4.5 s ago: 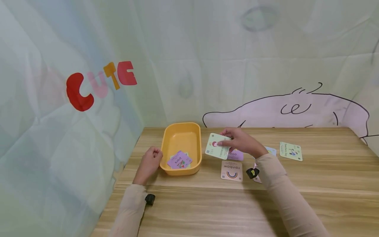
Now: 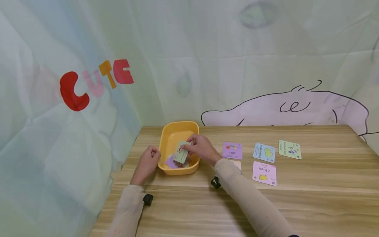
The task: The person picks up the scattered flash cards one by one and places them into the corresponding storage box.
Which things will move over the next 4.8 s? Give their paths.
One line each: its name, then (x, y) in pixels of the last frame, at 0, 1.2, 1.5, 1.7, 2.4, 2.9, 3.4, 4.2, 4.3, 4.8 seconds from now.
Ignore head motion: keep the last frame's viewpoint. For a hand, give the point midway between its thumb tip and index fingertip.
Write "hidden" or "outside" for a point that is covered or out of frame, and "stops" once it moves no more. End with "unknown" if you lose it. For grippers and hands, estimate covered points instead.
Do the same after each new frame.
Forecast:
right hand: (178, 145) (179, 145) (181, 145) (187, 143) (206, 143) (221, 144) (236, 145) (263, 147) (266, 147) (278, 144)

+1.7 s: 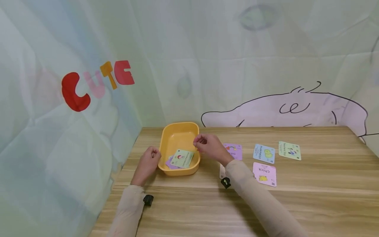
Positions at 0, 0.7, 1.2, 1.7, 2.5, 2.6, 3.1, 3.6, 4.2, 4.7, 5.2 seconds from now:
right hand: (187, 144) (206, 144) (221, 145) (237, 146) (263, 148) (266, 148) (278, 145) (280, 146) (282, 150) stops

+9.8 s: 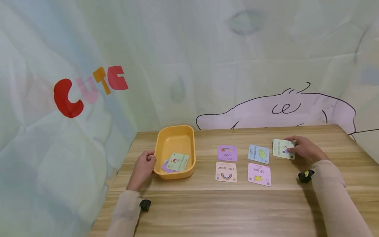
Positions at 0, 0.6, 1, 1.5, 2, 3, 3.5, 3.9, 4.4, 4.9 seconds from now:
green Teachers' Day flash card: (284, 149) (284, 149) (285, 149) (284, 148) (280, 143) (263, 141) (256, 141) (247, 140) (235, 136) (227, 134)
right hand: (277, 144) (278, 145) (279, 144) (277, 142) (273, 138) (257, 136) (250, 136) (241, 135) (231, 131) (222, 128)

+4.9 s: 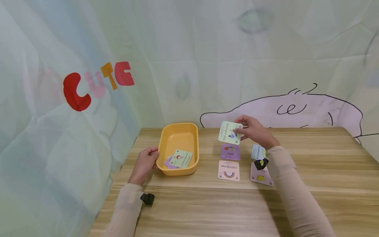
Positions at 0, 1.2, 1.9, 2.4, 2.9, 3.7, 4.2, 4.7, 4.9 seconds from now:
green Teachers' Day flash card: (230, 133) (209, 137) (195, 142) (186, 147) (182, 149) stops
right hand: (226, 127) (204, 131) (191, 136) (183, 142) (179, 144) stops

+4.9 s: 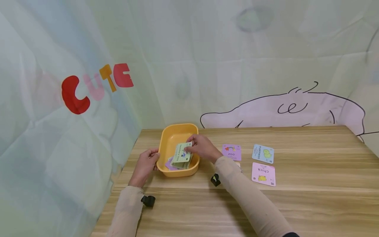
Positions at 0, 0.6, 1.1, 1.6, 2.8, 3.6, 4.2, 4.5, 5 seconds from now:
green Teachers' Day flash card: (182, 153) (178, 158) stops
right hand: (179, 146) (178, 146) (179, 146) (179, 147) (183, 148) (211, 151) (229, 158) (240, 162) (251, 165)

